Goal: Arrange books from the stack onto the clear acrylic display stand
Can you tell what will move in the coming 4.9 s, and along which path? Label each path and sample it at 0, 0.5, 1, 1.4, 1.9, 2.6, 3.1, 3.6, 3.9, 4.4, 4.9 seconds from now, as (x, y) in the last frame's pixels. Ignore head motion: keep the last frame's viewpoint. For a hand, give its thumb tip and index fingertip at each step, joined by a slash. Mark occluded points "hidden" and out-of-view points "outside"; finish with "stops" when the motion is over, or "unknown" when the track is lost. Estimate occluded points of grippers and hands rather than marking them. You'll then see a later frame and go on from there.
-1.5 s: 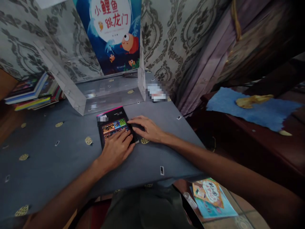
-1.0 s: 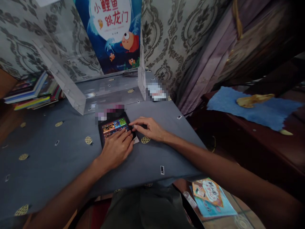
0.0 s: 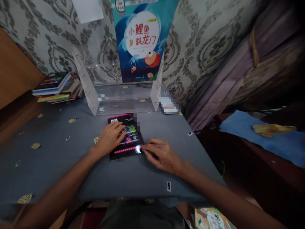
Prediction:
pink and black book with purple fireworks cover: (125, 135) (126, 138) (131, 155) (132, 154) (132, 155) (140, 121) (137, 123) (140, 133) (140, 139) (139, 140) (140, 141)
left hand: (125, 131)/(125, 128) (115, 123)/(113, 121) (111, 141)/(116, 131) (110, 163)/(126, 143) (108, 160)/(129, 147) (121, 121)/(123, 125) (122, 117)/(123, 123) (126, 129)/(131, 127) (124, 127)/(127, 121) (123, 130)/(127, 122) (124, 128)/(129, 122)
right hand: (145, 150)/(140, 150) (139, 160)/(138, 153) (149, 181)/(143, 157) (148, 184)/(142, 156) (148, 182)/(141, 154) (155, 126)/(154, 123) (155, 116)/(151, 115) (156, 115)/(152, 121) (151, 119)/(152, 127) (146, 121)/(149, 128) (139, 128)/(137, 127)

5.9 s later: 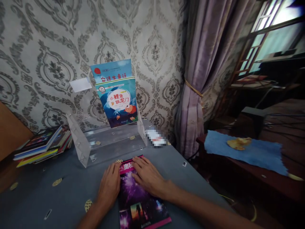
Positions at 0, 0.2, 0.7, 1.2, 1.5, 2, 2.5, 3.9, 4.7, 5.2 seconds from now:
pink and black book with purple fireworks cover: (139, 190) (139, 190) (139, 190) (139, 190) (139, 190) (139, 190) (139, 190) (138, 178) stops
left hand: (117, 172)/(123, 164) (117, 172)/(123, 165) (116, 173)/(124, 166) (138, 169)/(140, 161) (141, 174)/(144, 165) (149, 184)/(153, 174) (150, 187)/(153, 178) (159, 211)/(154, 175) (158, 209)/(159, 185) (161, 209)/(163, 193)
right hand: (132, 173)/(130, 164) (138, 169)/(135, 162) (139, 169)/(136, 163) (143, 164)/(137, 162) stops

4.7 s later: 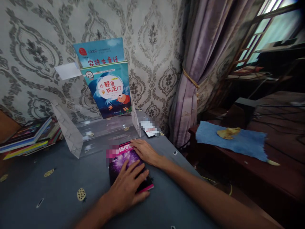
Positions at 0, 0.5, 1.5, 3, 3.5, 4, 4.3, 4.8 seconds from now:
left hand: (147, 193)/(149, 172) (150, 194)/(153, 180) (147, 192)/(152, 185) (123, 152)/(129, 149) (123, 152)/(129, 148) (125, 152)/(132, 145) (127, 152)/(134, 147) (130, 157)/(137, 151)
right hand: (133, 147)/(129, 147) (133, 147)/(129, 146) (140, 171)/(130, 145) (130, 154)/(129, 143) (130, 153)/(131, 142) (130, 153)/(131, 142) (130, 157)/(130, 142) (131, 159)/(131, 143)

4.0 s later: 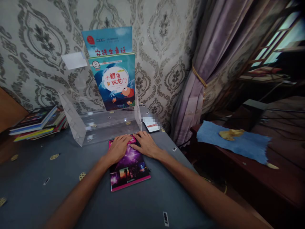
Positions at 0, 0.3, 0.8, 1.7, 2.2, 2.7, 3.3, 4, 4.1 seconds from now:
left hand: (126, 144)/(133, 138) (127, 144)/(135, 140) (131, 149)/(137, 144) (147, 178)/(149, 168) (146, 186)/(151, 178) (128, 154)/(130, 151) (122, 150)/(121, 143) (120, 150)/(119, 143) (120, 150)/(118, 143)
right hand: (130, 145)/(132, 135) (130, 149)/(132, 136) (131, 150)/(132, 136) (133, 145)/(132, 137) (133, 147)/(132, 136) (130, 150)/(129, 138) (128, 152)/(128, 139) (129, 163)/(130, 146) (129, 166)/(130, 147)

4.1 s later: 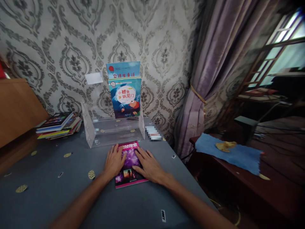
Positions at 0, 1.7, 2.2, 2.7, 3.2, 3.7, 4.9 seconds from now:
pink and black book with purple fireworks cover: (130, 163) (129, 158) (122, 134) (119, 129) (119, 132) (123, 117) (129, 113)
right hand: (132, 167)/(134, 151) (138, 151)/(138, 143) (135, 131)/(131, 127) (131, 125)/(130, 123) (130, 128)/(130, 126) (136, 117)/(134, 114) (139, 114)/(137, 110)

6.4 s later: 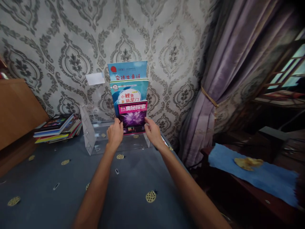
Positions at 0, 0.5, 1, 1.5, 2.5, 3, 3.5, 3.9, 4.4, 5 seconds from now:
right hand: (145, 125)/(142, 117) (153, 121)/(149, 115) (150, 123)/(145, 117) (150, 123)/(145, 117) (149, 123)/(144, 118) (149, 123)/(145, 117) (146, 126)/(144, 117) (147, 125)/(145, 119) stops

